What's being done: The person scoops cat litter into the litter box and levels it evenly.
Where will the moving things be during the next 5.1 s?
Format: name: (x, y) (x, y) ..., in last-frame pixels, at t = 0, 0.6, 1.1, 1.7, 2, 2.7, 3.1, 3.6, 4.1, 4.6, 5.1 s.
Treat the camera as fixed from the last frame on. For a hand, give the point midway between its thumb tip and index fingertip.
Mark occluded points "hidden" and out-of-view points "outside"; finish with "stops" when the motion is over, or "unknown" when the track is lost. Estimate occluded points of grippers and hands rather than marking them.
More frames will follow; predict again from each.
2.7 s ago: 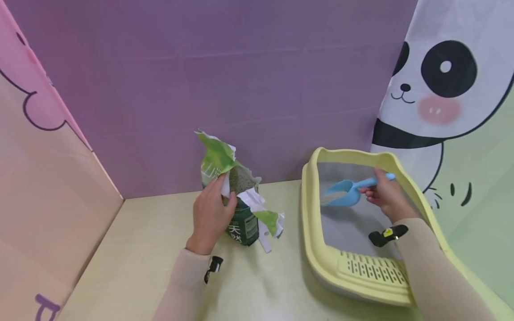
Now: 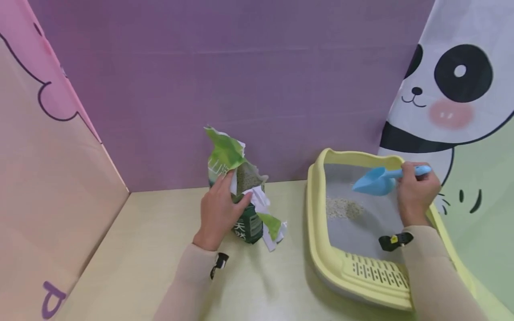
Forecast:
blue plastic scoop: (384, 180) (320, 171) (273, 174) (267, 173) (259, 172) (254, 173) (254, 174) (253, 178) (251, 182) (248, 183) (246, 183)
right hand: (409, 165) (355, 152) (300, 156) (283, 153) (270, 144) (258, 144) (261, 147) (262, 154) (262, 162) (255, 168) (252, 168)

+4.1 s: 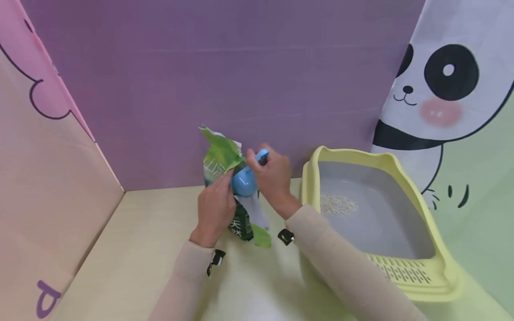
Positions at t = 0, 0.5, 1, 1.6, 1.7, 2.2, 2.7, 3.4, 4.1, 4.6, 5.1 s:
blue plastic scoop: (247, 178) (243, 180) (241, 180) (242, 182) (242, 182) (243, 184) (245, 186) (246, 191) (244, 189) (245, 188) (251, 184)
right hand: (257, 159) (250, 165) (247, 165) (250, 171) (250, 172) (248, 183) (247, 187) (248, 193) (251, 196) (254, 194) (262, 188)

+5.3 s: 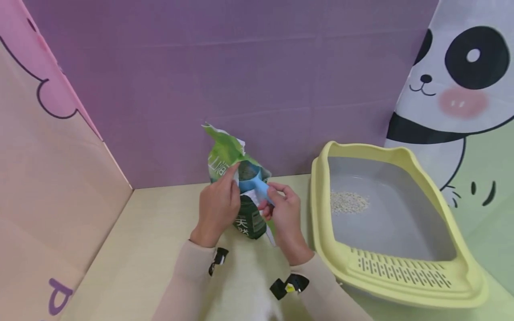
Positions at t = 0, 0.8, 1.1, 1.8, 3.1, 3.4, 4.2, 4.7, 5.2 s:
blue plastic scoop: (255, 182) (263, 179) (262, 179) (264, 190) (261, 200) (264, 199) (272, 206) (287, 207) (353, 174)
right hand: (269, 186) (284, 178) (284, 180) (275, 210) (264, 227) (271, 227) (285, 236) (305, 242) (366, 204)

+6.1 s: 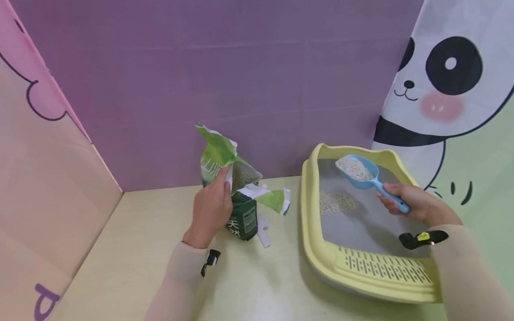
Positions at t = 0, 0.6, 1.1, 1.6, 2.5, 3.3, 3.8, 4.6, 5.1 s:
blue plastic scoop: (367, 177) (370, 185) (375, 182) (376, 189) (378, 204) (388, 204) (394, 204) (394, 185) (387, 202)
left hand: (230, 173) (231, 174) (231, 174) (239, 176) (242, 178) stops
right hand: (378, 188) (383, 192) (388, 190) (389, 195) (387, 209) unknown

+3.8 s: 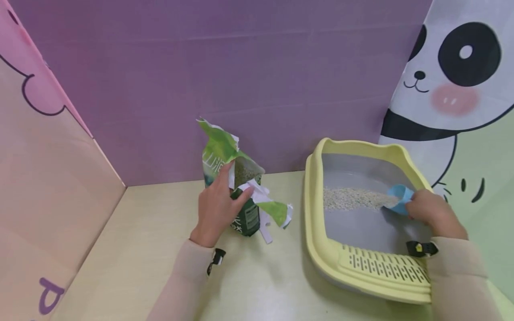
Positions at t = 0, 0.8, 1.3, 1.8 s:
blue plastic scoop: (401, 201) (401, 181) (394, 198) hidden
right hand: (414, 212) (411, 193) (412, 204) unknown

